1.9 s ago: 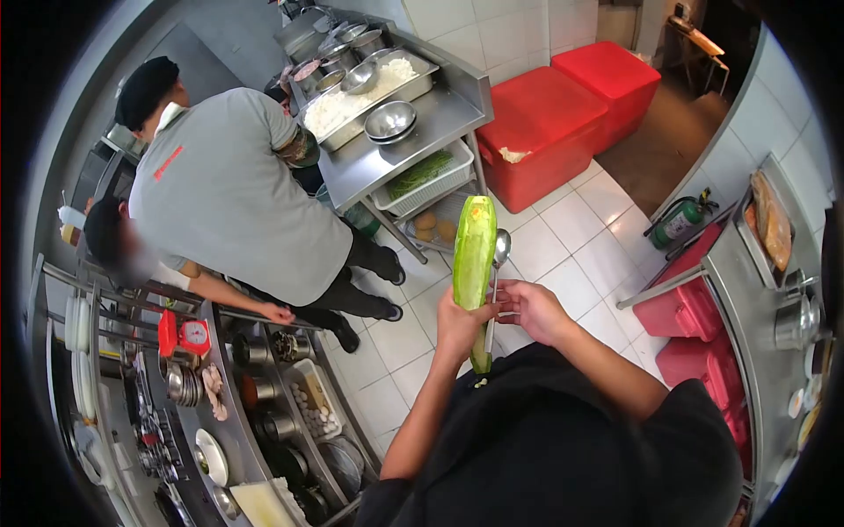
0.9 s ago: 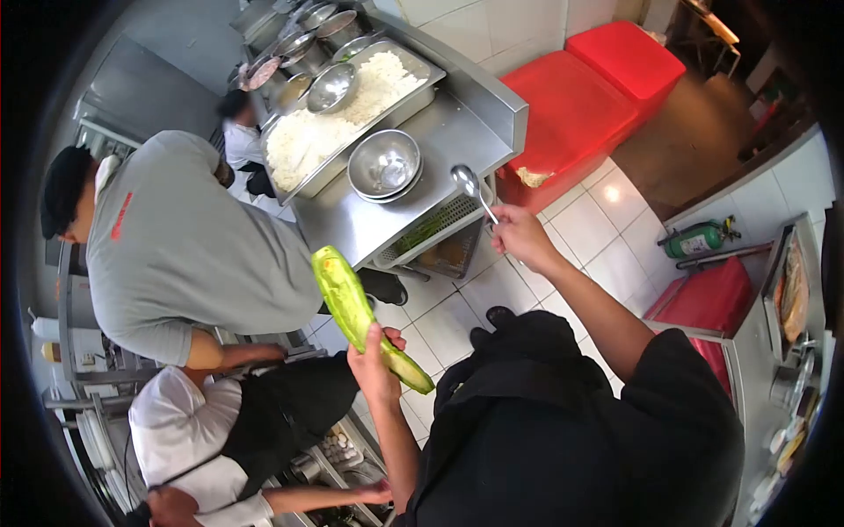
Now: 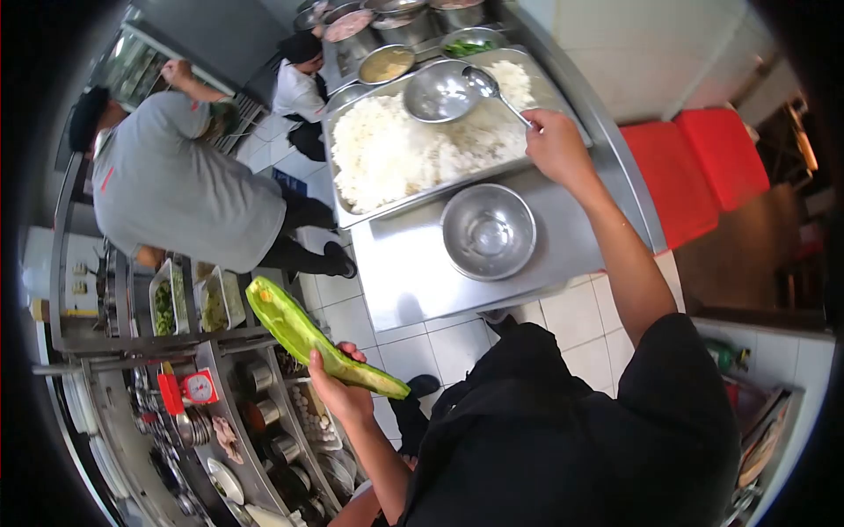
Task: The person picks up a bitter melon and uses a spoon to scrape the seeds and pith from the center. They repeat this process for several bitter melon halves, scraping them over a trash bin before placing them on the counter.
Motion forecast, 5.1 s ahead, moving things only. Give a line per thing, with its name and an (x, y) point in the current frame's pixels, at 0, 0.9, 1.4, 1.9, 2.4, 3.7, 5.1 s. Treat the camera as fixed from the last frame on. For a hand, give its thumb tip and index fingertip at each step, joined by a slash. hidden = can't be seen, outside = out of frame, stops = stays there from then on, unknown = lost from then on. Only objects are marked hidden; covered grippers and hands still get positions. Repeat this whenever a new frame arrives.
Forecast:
bitter melon half, hollowed: (316, 349) (243, 396) (202, 405) (176, 383) (182, 387) (182, 383) (175, 372)
large steel spoon: (498, 96) (360, 67) (360, 67) hidden hidden hidden hidden
left hand: (310, 353)/(327, 342) (241, 399)/(251, 391) (202, 407)/(206, 401) (175, 384)/(179, 378) (180, 385)/(186, 381) (181, 382)/(186, 377) (174, 371)/(180, 365)
right hand: (535, 125)/(525, 108) (323, 30)/(326, 33) (178, 214)/(185, 212) (94, 273)/(95, 275) (100, 291)/(101, 295) (81, 257)/(83, 251) (112, 222)/(113, 219)

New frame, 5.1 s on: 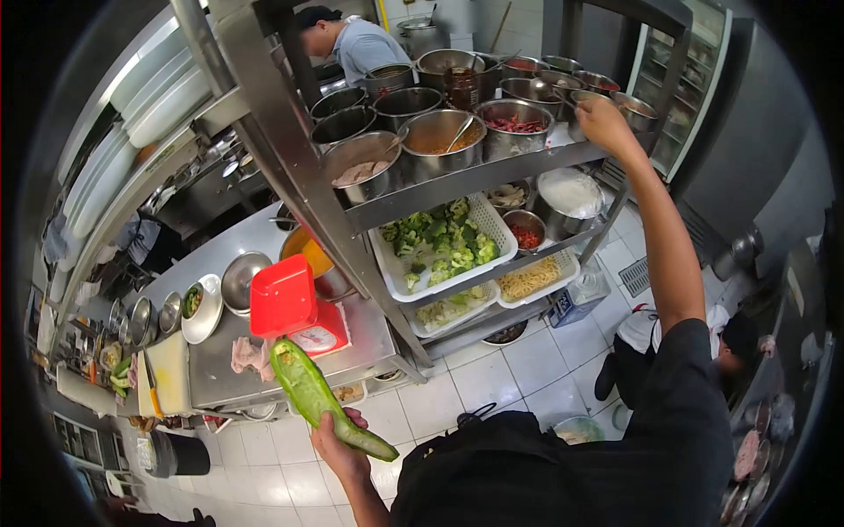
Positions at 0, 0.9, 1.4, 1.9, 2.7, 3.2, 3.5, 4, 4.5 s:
bitter melon half, hollowed: (320, 403) (288, 441) (233, 502) (181, 503) (144, 470) (120, 423) (122, 421) (129, 414) (129, 401)
small steel spoon: hidden hidden hidden (257, 419) (147, 394) (141, 385) (126, 376) (131, 360) (129, 372)
left hand: (322, 413)/(337, 407) (289, 451)/(301, 442) (234, 508)/(244, 501) (182, 507)/(190, 502) (141, 471)/(148, 469) (116, 421)/(121, 422) (119, 420)/(122, 421) (126, 414)/(130, 415) (127, 400)/(130, 401)
right hand: (578, 114)/(579, 112) (598, 110)/(597, 98) (531, 211)/(525, 184) (265, 434)/(265, 430) (150, 398)/(152, 400) (142, 390)/(144, 393) (127, 385)/(130, 380) (132, 370)/(132, 361) (130, 378)/(132, 376)

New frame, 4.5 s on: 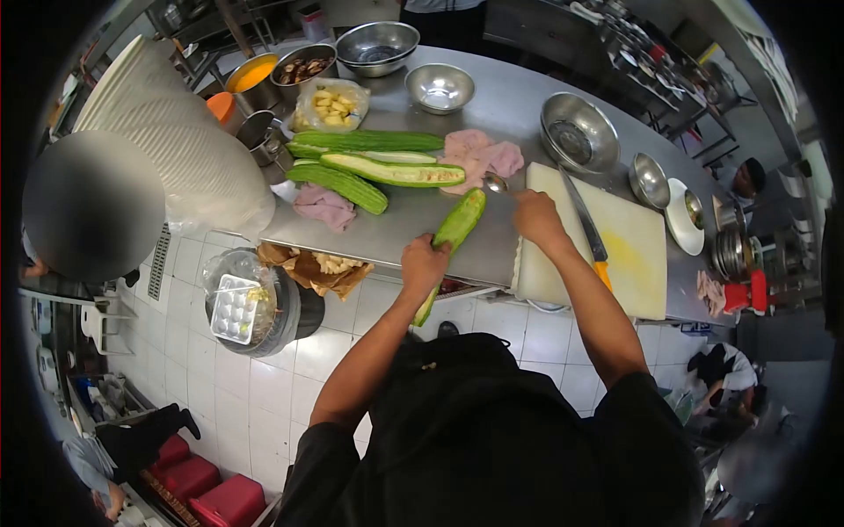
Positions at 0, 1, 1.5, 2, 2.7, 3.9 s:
bitter melon half, hollowed: (446, 245) (456, 213) (470, 212) (459, 218) (455, 217) (448, 215)
small steel spoon: (504, 188) (441, 186) (500, 181) (474, 186) (430, 252) (439, 248)
left hand: (448, 243)/(437, 243) (403, 200)/(406, 195) (460, 255)/(439, 236) (434, 245)/(431, 244) (409, 231)/(431, 228) (400, 225)/(391, 215)
right hand: (520, 206)/(521, 204) (467, 201)/(458, 194) (516, 201)/(506, 183) (489, 190)/(489, 190) (443, 264)/(449, 260) (445, 255)/(443, 264)

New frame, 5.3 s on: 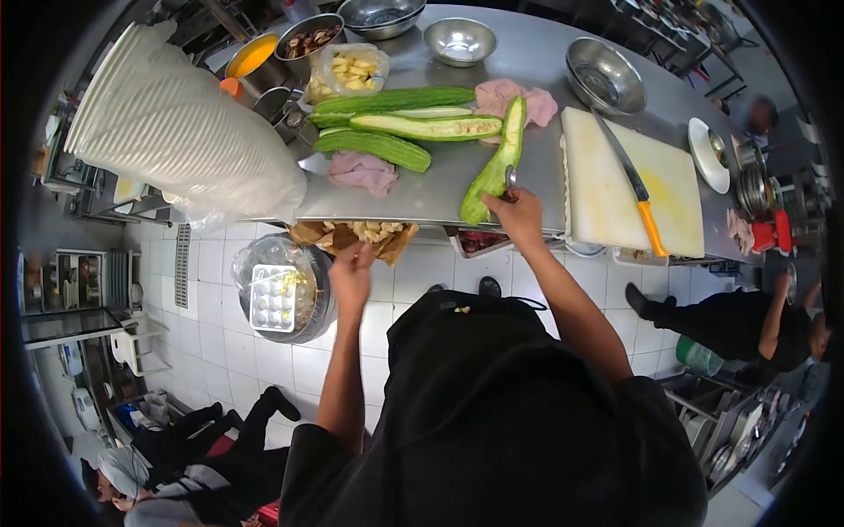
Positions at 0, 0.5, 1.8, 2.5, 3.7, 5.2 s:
bitter melon half, hollowed: (500, 165) (499, 184) (481, 188) (495, 178) (499, 167) (503, 156)
small steel spoon: (510, 186) (555, 209) (553, 168) (536, 145) (541, 159) (536, 179)
left hand: (369, 247)/(363, 243) (446, 190)/(452, 187) (440, 216)/(444, 207) (489, 208)/(479, 187) (457, 184)/(479, 179) (457, 172)/(482, 170)
right hand: (487, 197)/(501, 197) (545, 220)/(545, 212) (536, 169)/(536, 168) (517, 159)/(519, 159) (506, 169)/(515, 166) (509, 188)/(512, 183)

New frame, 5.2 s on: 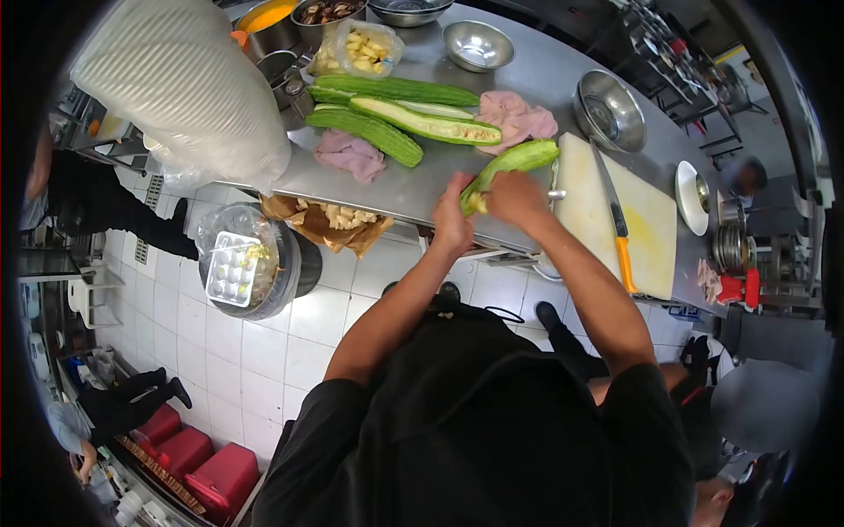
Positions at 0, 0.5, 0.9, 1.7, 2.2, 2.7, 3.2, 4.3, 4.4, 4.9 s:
bitter melon half, hollowed: (498, 167) (503, 168) (506, 161) (509, 164) (515, 178) (543, 140) (550, 136) stops
small steel spoon: (525, 196) (526, 191) (496, 194) (482, 167) (531, 182) (538, 182) (546, 182) (541, 173) (545, 169) (526, 184)
bitter melon half with seeds: (426, 125) (426, 125) (426, 125) (426, 125) (426, 125) (428, 124) (426, 124) (470, 190) stops
left hand: (448, 174)/(473, 176) (454, 180)/(472, 175) (462, 167)/(465, 159) (264, 235)/(263, 229) (358, 190)/(348, 162) (451, 149)/(463, 113) (445, 138)/(452, 110) (485, 195)/(473, 168) stops
right hand: (497, 200)/(500, 196) (496, 191)/(498, 189) (491, 195)/(495, 192) (475, 189)/(483, 188) (516, 189)/(516, 194) (541, 152)/(546, 152) (540, 176)/(538, 188) (532, 164)/(532, 167) (536, 159)/(536, 162) (505, 170)/(507, 174)

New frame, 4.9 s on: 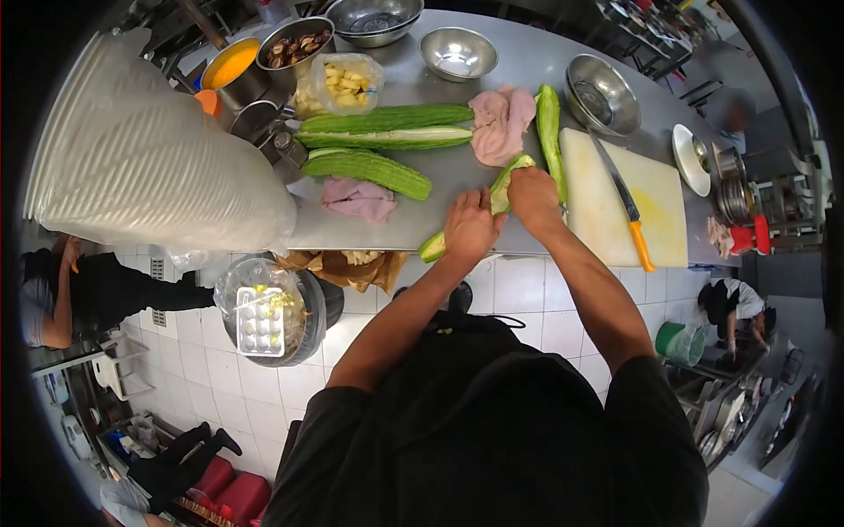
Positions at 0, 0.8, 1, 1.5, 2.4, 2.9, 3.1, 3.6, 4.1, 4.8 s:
small steel spoon: (538, 194) (505, 183) (518, 174) (510, 178) (523, 165) (515, 188) (511, 198) (526, 190) (530, 195) (521, 199)
left hand: (500, 217)/(485, 190) (498, 213)/(478, 189) (499, 211)/(478, 187) (499, 208)/(479, 185) (504, 203)/(479, 176) (480, 226)/(464, 199) (483, 224)/(463, 196) (464, 225)/(458, 224) (455, 214)/(463, 211) (454, 217)/(464, 216)
right hand: (515, 184)/(518, 187) (516, 195)/(518, 194) (520, 183)/(522, 182) (513, 191)/(513, 188) (527, 173)/(528, 171) (503, 209)/(506, 208) (508, 202)/(511, 199) (508, 198)/(512, 197) (506, 194)/(513, 195) (500, 209)/(505, 205)

